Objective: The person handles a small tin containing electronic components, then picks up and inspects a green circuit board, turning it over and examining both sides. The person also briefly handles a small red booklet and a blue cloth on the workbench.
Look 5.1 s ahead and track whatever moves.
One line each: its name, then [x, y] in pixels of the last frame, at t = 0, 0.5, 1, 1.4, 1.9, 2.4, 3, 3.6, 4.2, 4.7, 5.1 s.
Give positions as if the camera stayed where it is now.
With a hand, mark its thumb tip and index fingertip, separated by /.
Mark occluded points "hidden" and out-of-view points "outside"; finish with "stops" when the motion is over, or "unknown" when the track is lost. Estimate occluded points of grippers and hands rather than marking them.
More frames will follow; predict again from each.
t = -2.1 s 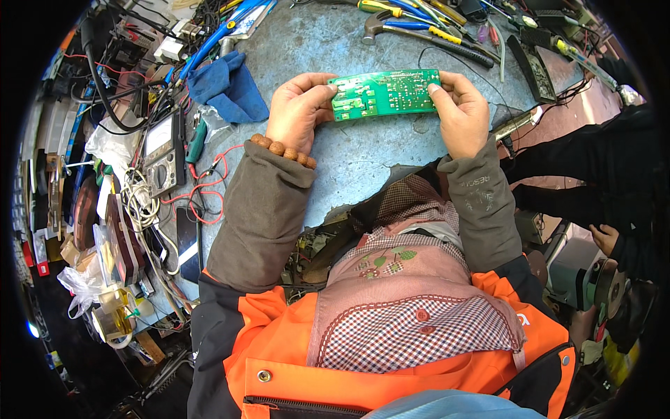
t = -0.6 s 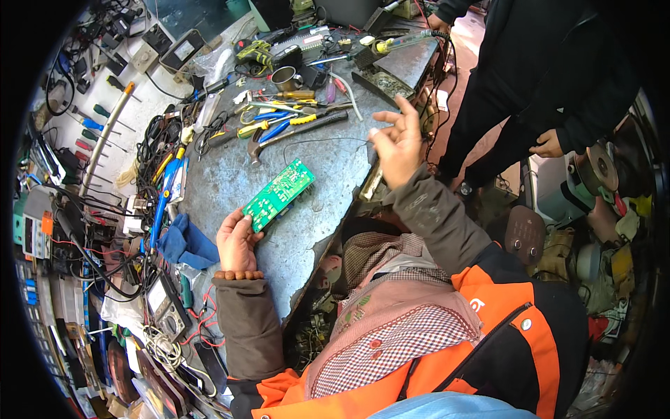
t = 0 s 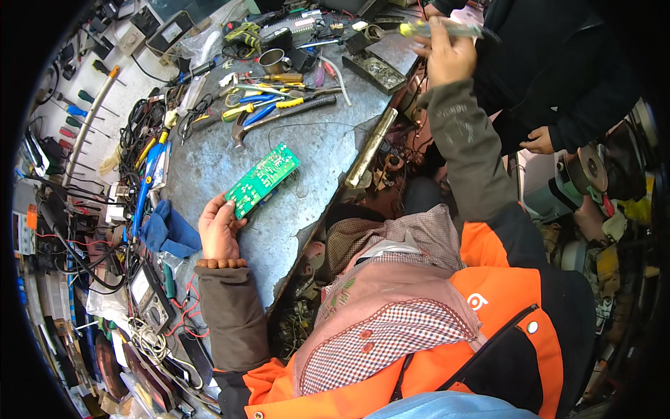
soldering iron with yellow collar: [438, 30] [434, 74] [451, 45] [398, 27] stops
left hand: [229, 201]/[229, 193] [227, 200]/[227, 192] [229, 200]/[228, 192] [234, 196]/[236, 188] [227, 193]/[232, 188] [213, 233]/[210, 230] [205, 309]/[202, 309] stops
right hand: [434, 20]/[431, 20] [424, 68]/[426, 70] [444, 34]/[442, 35] [389, 16]/[389, 21] [418, 238]/[420, 234] [415, 225]/[413, 223] [409, 221]/[406, 219] stops

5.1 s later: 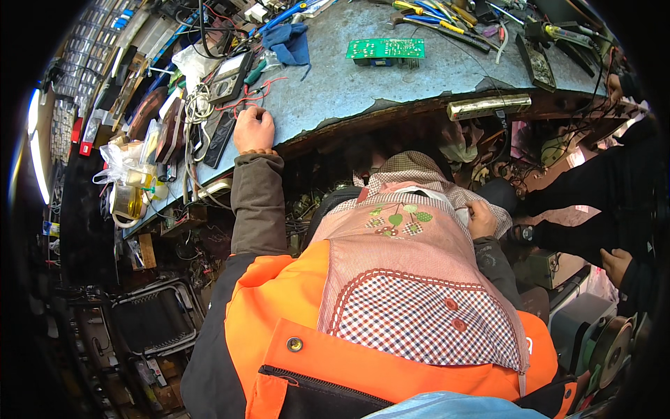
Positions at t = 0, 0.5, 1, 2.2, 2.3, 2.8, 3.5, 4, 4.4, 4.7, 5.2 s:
thin solder wire: [478, 65] [478, 65] [478, 65] [478, 65] [478, 65] [478, 65] [478, 65] [477, 78] [518, 88] [477, 6] hidden
left hand: [266, 112]/[261, 111] [265, 111]/[261, 111] [259, 115]/[257, 116] [252, 111]/[247, 110] [252, 111]/[248, 110] [254, 113]/[250, 112] [262, 113]/[260, 115] [263, 114]/[261, 115] [260, 112]/[256, 114] [265, 113]/[263, 114] [265, 115]/[264, 115]
right hand: [467, 209]/[468, 205] [467, 208]/[468, 205] [464, 210]/[465, 207] [461, 208]/[464, 208] [461, 208]/[464, 208] [462, 208]/[464, 207] [511, 118]/[507, 115] [497, 118]/[486, 126] [516, 118]/[519, 116] [500, 35]/[496, 23] [445, 170]/[443, 164]

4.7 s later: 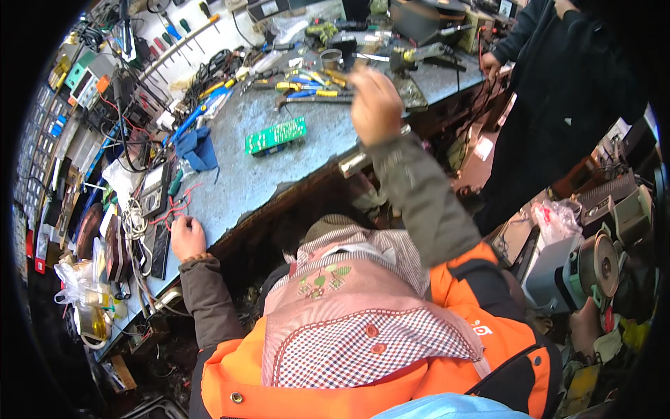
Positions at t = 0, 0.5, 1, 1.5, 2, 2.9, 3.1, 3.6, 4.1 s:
right hand: [358, 87]/[352, 78] [358, 220]/[355, 216] [365, 245]/[365, 240] [365, 245]/[365, 239] unknown

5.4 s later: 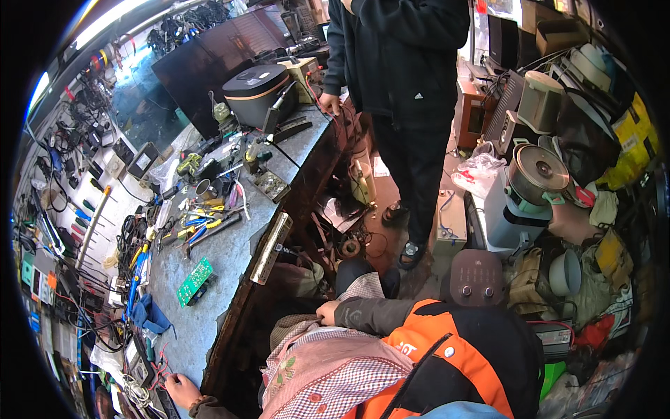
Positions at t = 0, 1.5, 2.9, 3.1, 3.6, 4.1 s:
right hand: [322, 323]/[320, 318] [324, 322]/[322, 317] [329, 315]/[326, 312] [330, 313]/[328, 310] stops

